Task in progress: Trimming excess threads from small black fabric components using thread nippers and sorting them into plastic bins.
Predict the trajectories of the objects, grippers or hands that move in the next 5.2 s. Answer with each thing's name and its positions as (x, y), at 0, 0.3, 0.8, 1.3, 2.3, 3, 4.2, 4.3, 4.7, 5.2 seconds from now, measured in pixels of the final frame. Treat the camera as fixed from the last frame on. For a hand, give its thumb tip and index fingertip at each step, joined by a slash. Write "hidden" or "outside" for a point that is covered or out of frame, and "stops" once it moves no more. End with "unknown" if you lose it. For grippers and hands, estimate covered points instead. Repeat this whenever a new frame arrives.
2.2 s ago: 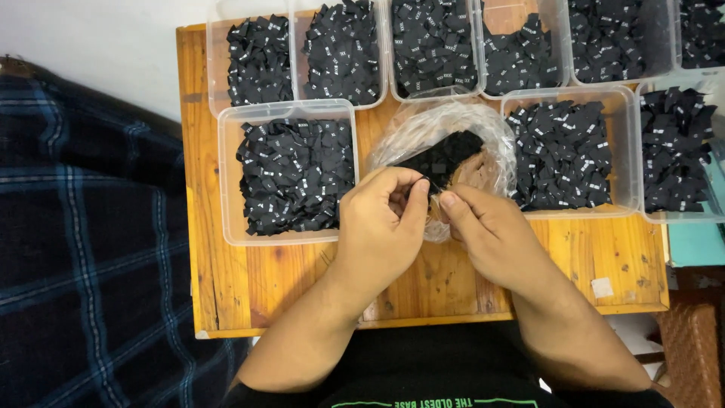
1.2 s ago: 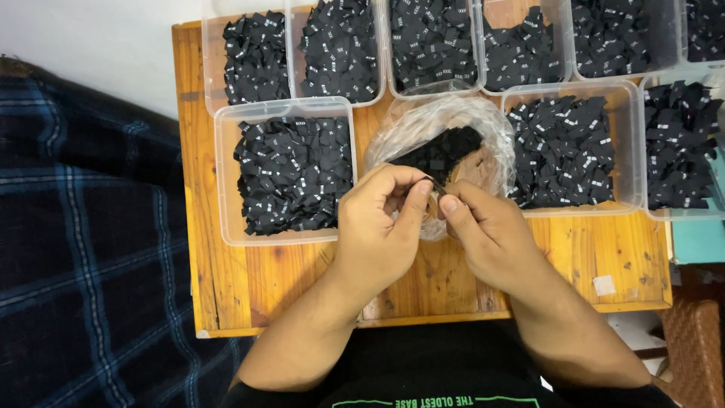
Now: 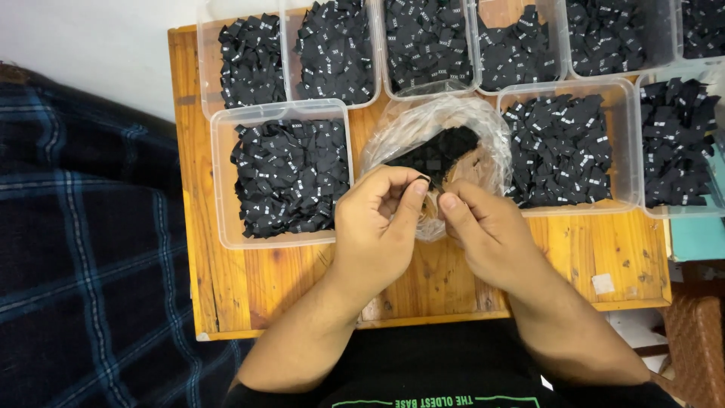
pink-wrapped thread nippers: (441, 192) (440, 192) (440, 191) (450, 190) (493, 205) (503, 201) (503, 205) (503, 204) (502, 207) (486, 208)
small black fabric label: (425, 178) (427, 179) (427, 179) (437, 183) (438, 192) (455, 194) (458, 200) (459, 199) (450, 198) (434, 194)
left hand: (417, 181)/(424, 181) (419, 180)/(425, 179) (421, 181)/(427, 183) (430, 183)/(437, 178) (427, 191)/(427, 178) (422, 185)/(429, 182) (452, 211)/(445, 200) (457, 211)/(448, 200) (446, 200)/(448, 185) (425, 196)/(433, 191)
right hand: (449, 190)/(441, 224) (445, 194)/(438, 222) (446, 192)/(439, 223) (456, 190)/(442, 223) (460, 202)/(454, 195) (470, 199)/(469, 197) (466, 202)/(464, 194) (466, 201)/(465, 195) (465, 199)/(465, 195) (497, 205)/(460, 194)

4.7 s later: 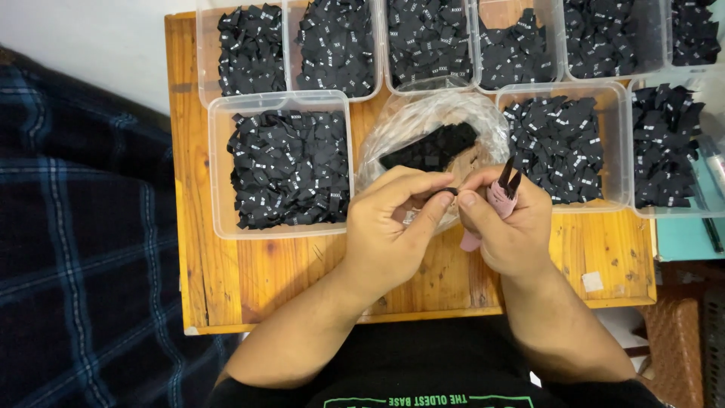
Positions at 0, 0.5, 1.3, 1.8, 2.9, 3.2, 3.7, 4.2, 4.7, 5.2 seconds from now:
pink-wrapped thread nippers: (500, 201) (485, 200) (468, 194) (470, 198) (470, 204) (484, 186) (463, 197) stops
small black fabric label: (450, 190) (434, 185) (431, 189) (438, 193) (433, 193) (420, 184) (425, 178) stops
left hand: (447, 190)/(449, 175) (425, 186)/(434, 181) (424, 187)/(430, 179) (434, 192)/(441, 181) (433, 192)/(440, 192) (424, 187)/(426, 171) stops
right hand: (463, 192)/(464, 189) (496, 197)/(459, 187) (435, 196)/(439, 178) (439, 200)/(444, 180) (445, 201)/(446, 197) (466, 184)/(456, 177) (445, 197)/(446, 190) (446, 196)/(447, 187) (449, 193)/(445, 195) (446, 192)/(441, 196)

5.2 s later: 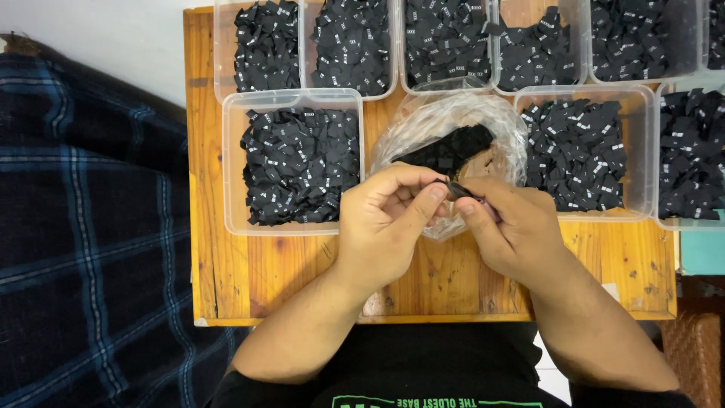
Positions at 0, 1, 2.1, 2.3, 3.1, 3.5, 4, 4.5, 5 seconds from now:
pink-wrapped thread nippers: (477, 199) (473, 198) (467, 196) (466, 197) (467, 198) (467, 198) (466, 198) (470, 196) (517, 202)
left hand: (438, 187)/(442, 177) (440, 188)/(444, 179) (437, 184)/(443, 183) (438, 184)/(442, 184) (442, 189)/(445, 189) (443, 189)/(445, 189) (443, 189)/(446, 189) (442, 185)/(447, 185) (444, 200)/(453, 174)
right hand: (460, 196)/(455, 200) (468, 200)/(458, 212) (477, 195)/(454, 220) (475, 197)/(458, 222) (469, 203)/(458, 214) (467, 201)/(454, 215) (469, 201)/(454, 212) (472, 199)/(454, 213) (480, 202)/(477, 190)

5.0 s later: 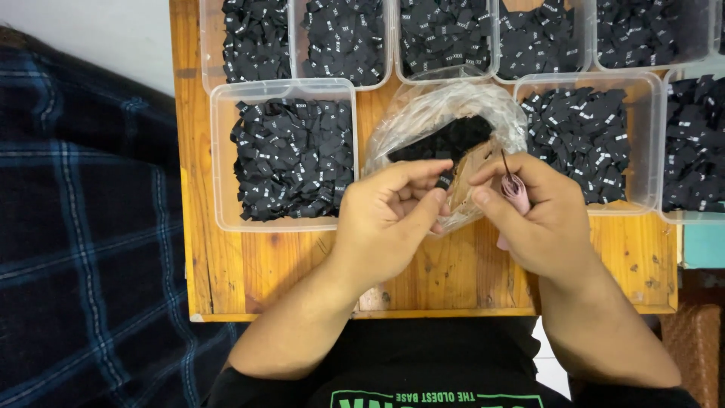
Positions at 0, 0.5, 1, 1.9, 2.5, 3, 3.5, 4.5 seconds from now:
pink-wrapped thread nippers: (514, 195) (511, 194) (528, 186) (606, 155) (536, 55) (522, 43) hidden hidden
small black fabric label: (443, 181) (463, 192) (477, 184) (548, 137) hidden hidden hidden hidden
left hand: (439, 193)/(448, 166) (454, 204)/(460, 166) (446, 203)/(459, 171) (449, 205)/(450, 200) (447, 202)/(453, 200) (455, 208)/(461, 208) (458, 211)/(458, 206) (291, 134)/(302, 125)
right hand: (476, 195)/(473, 182) (475, 195)/(473, 187) (488, 186)/(488, 179) (559, 131)/(558, 138) (507, 63)/(511, 74) (499, 48)/(493, 44) (667, 354)/(669, 356) unknown

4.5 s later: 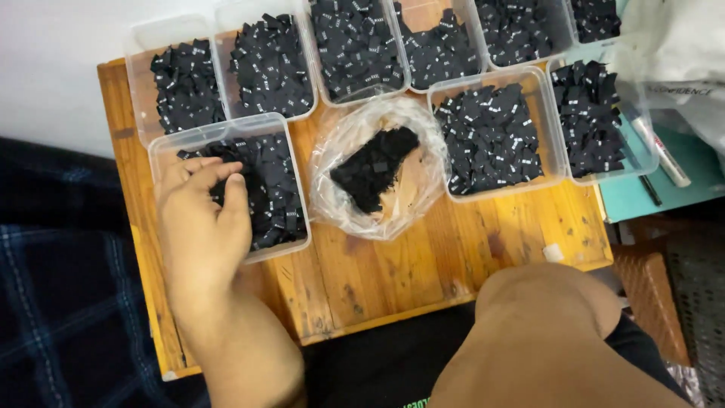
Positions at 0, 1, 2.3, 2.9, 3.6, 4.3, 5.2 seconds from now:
pink-wrapped thread nippers: hidden (463, 209) (428, 188) (426, 196) (429, 184) (427, 187) (416, 194)
small black fabric label: hidden (240, 192) (321, 195) (365, 215) (373, 200) (365, 196) (371, 201)
left hand: (230, 177)/(240, 166) (250, 196)/(246, 179) (327, 204)/(335, 199) (376, 227)/(374, 220) (345, 206)/(371, 206) (352, 204)/(356, 199) (361, 206)/(364, 199)

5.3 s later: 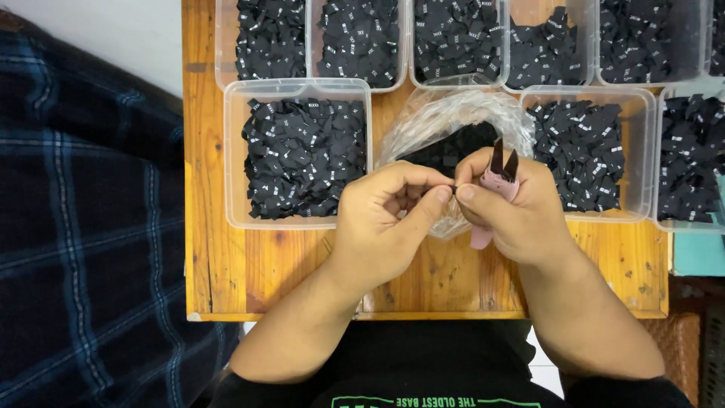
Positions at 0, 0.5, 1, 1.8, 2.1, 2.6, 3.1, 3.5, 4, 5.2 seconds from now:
pink-wrapped thread nippers: (498, 187) (497, 185) (486, 186) (465, 190) (466, 191) (464, 195) (461, 196) (470, 187) (463, 190) (455, 194)
small black fabric label: (453, 188) (452, 187) (433, 177) (431, 184) (432, 184) (429, 185) (426, 183) (425, 179) (404, 167) (408, 175)
left hand: (446, 191)/(449, 186) (447, 193)/(449, 187) (428, 180)/(430, 172) (426, 189)/(427, 177) (428, 189)/(432, 178) (428, 191)/(432, 180) (425, 188)/(428, 182) (429, 186)/(429, 176) (409, 173)/(412, 157) (414, 177)/(420, 174)
right hand: (461, 186)/(459, 193) (462, 186)/(457, 192) (501, 168)/(454, 169) (446, 196)/(448, 178) (447, 198)/(450, 185) (446, 202)/(445, 191) (445, 201)/(443, 196) (454, 191)/(450, 187) (451, 195)/(444, 190) (441, 196)/(438, 189)

